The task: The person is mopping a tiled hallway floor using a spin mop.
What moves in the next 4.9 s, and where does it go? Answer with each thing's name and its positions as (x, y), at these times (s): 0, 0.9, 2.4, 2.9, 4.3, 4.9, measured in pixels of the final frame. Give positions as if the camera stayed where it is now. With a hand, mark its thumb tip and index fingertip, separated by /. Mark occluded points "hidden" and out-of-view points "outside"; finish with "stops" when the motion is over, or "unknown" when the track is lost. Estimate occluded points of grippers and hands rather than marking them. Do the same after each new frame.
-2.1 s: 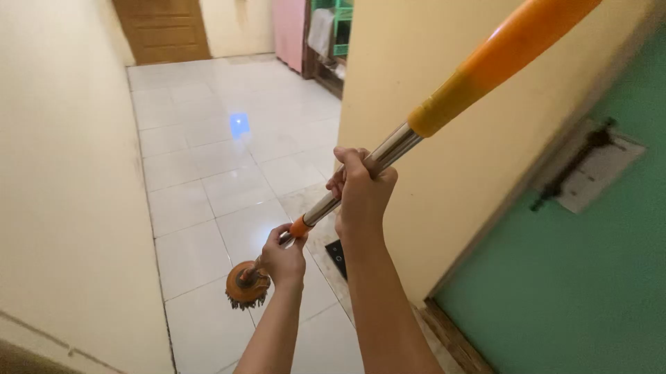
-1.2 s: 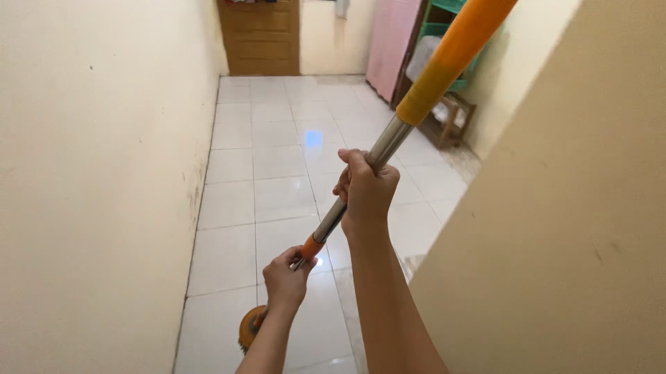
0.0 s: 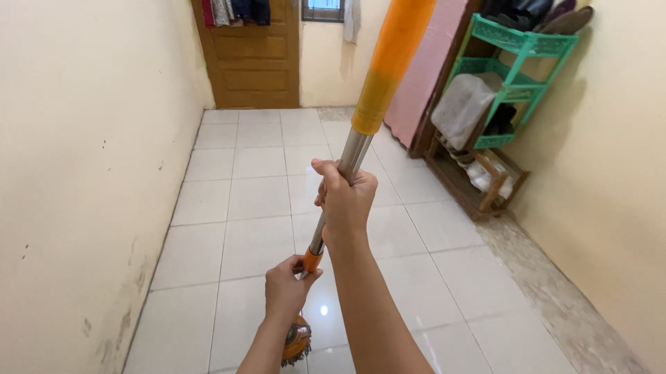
spin mop with orange and steel handle: (321, 237) (286, 131) (188, 64) (176, 84) (165, 43) (177, 82)
left hand: (320, 271)/(311, 262) (292, 154)/(291, 150) (204, 83)/(203, 83) (188, 87)/(187, 95) (176, 57)/(170, 61) (189, 97)/(189, 105)
right hand: (317, 161)/(322, 177) (272, 79)/(277, 86) (167, 20)/(177, 27) (156, 63)/(164, 63) outside (154, 38)/(161, 42)

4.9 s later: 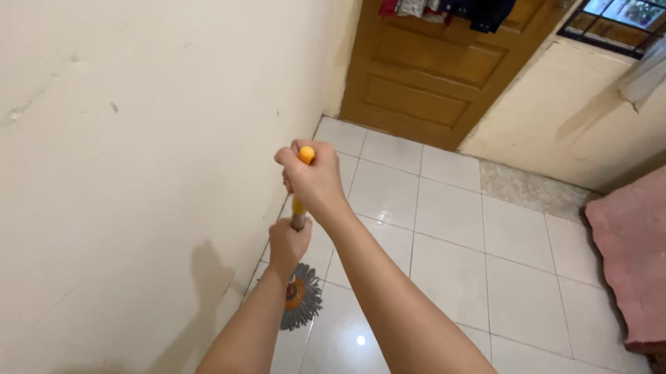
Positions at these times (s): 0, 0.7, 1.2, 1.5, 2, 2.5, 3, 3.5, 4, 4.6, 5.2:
spin mop with orange and steel handle: (297, 226) (342, 253) (513, 318) (523, 330) (445, 310) (502, 336) outside outside outside outside outside
left hand: (311, 219)/(305, 228) (346, 243)/(342, 253) (484, 293)/(473, 304) (501, 301)/(492, 305) (427, 296)/(422, 302) (468, 318)/(461, 324) outside outside (597, 361)/(588, 361) outside outside
right hand: (280, 153)/(292, 173) (372, 206)/(382, 228) (546, 278)/(578, 304) (546, 293)/(583, 312) (529, 287)/(537, 312) (618, 331)/(633, 359) outside outside outside outside outside

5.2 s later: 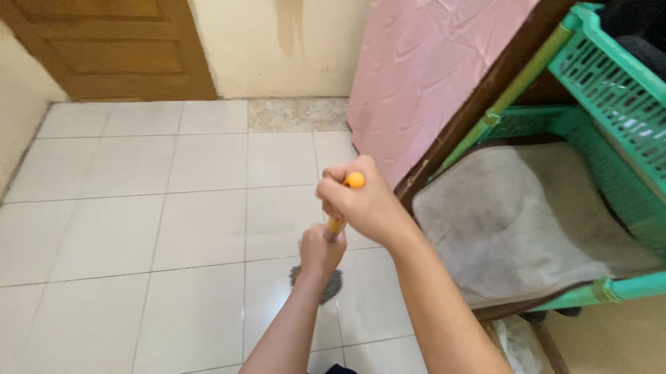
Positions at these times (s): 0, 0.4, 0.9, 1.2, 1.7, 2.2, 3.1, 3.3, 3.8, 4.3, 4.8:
spin mop with orange and steel handle: (329, 239) (254, 269) (386, 242) (450, 239) (447, 235) (379, 261) (445, 280) (396, 284) (322, 304) (374, 303) (194, 331)
left hand: (339, 230)/(336, 240) (264, 264)/(260, 267) (381, 237)/(379, 238) (452, 232)/(446, 230) (441, 233)/(433, 235) (375, 257)/(367, 259) (451, 268)/(442, 256) (400, 273)/(389, 278) (329, 292)/(321, 295) (380, 284)/(371, 294) (244, 297)/(253, 268)
right hand: (322, 191)/(339, 210) (281, 239)/(293, 257) (420, 203)/(429, 223) (474, 210)/(491, 226) (492, 193)/(503, 214) (442, 225)/(450, 245) (457, 254)/(477, 275) (428, 247)/(437, 270) (382, 278)/(390, 303) (393, 276)/(397, 303) (101, 311)/(126, 325)

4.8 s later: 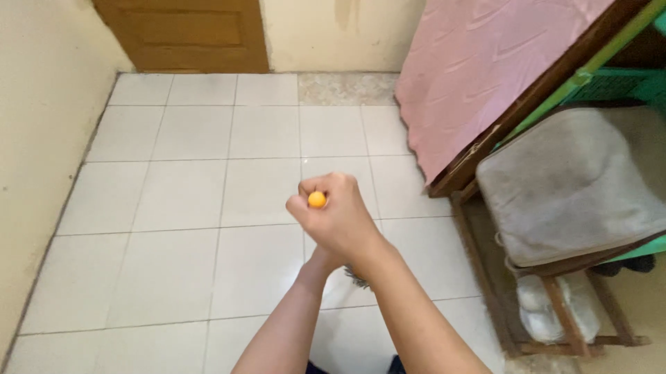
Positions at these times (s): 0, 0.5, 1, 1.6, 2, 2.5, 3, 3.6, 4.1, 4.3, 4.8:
spin mop with orange and steel handle: (333, 241) (237, 250) (306, 238) (199, 234) (104, 230) (107, 262) (89, 282) outside outside outside outside
left hand: (354, 226)/(356, 204) (261, 246)/(254, 251) (324, 228)/(320, 235) (255, 226)/(257, 214) (166, 228)/(163, 243) (162, 254)/(158, 259) (187, 255)/(191, 234) (32, 237)/(28, 257) outside outside outside
right hand: (298, 199)/(316, 212) (254, 213)/(265, 236) (324, 189)/(336, 214) (96, 188)/(125, 203) (27, 169)/(40, 199) (74, 231)/(81, 261) outside outside outside outside outside

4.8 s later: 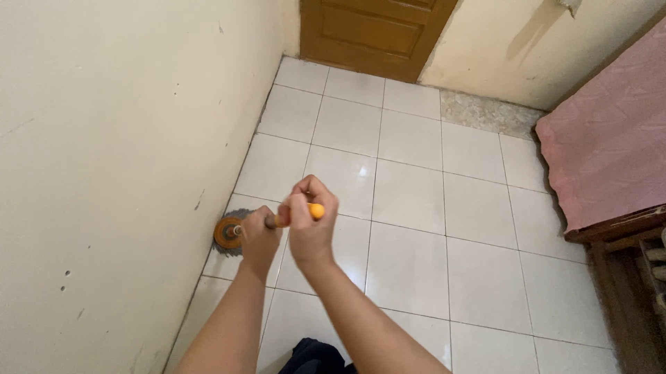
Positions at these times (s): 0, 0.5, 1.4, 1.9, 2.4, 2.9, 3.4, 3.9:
spin mop with orange and steel handle: (268, 222) (264, 235) (347, 243) (317, 238) (448, 265) (511, 295) (482, 258) (482, 269)
left hand: (277, 218)/(273, 223) (282, 221)/(268, 232) (361, 234)/(357, 239) (326, 229)/(317, 238) (434, 255)/(424, 264) (512, 270)/(511, 264) (461, 253)/(453, 258) (449, 264)/(440, 267)
right hand: (295, 198)/(293, 204) (283, 197)/(289, 207) (314, 199)/(340, 216) (346, 204)/(349, 216) (529, 242)/(529, 257) (525, 270)/(546, 283) (557, 231)/(563, 246) (586, 257)/(594, 272)

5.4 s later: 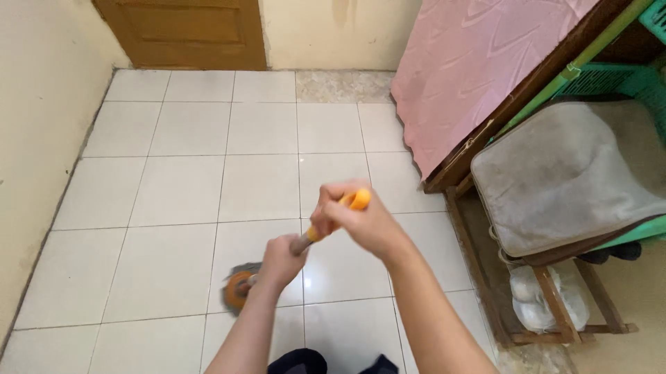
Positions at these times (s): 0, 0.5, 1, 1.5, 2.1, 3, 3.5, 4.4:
spin mop with orange and steel handle: (296, 247) (334, 260) (475, 252) (484, 247) (423, 242) (563, 218) (557, 250) (461, 284)
left hand: (306, 245)/(301, 250) (326, 260)/(319, 260) (450, 247)/(444, 249) (460, 244)/(456, 248) (395, 244)/(392, 245) (533, 225)/(522, 225) (527, 247)/(521, 243) (432, 273)/(423, 275)
right hand: (323, 208)/(332, 224) (392, 234)/(396, 246) (534, 226)/(545, 239) (519, 223)/(531, 232) (503, 209)/(515, 224) (642, 187)/(646, 201) (607, 217)/(630, 229) (564, 264)/(581, 282)

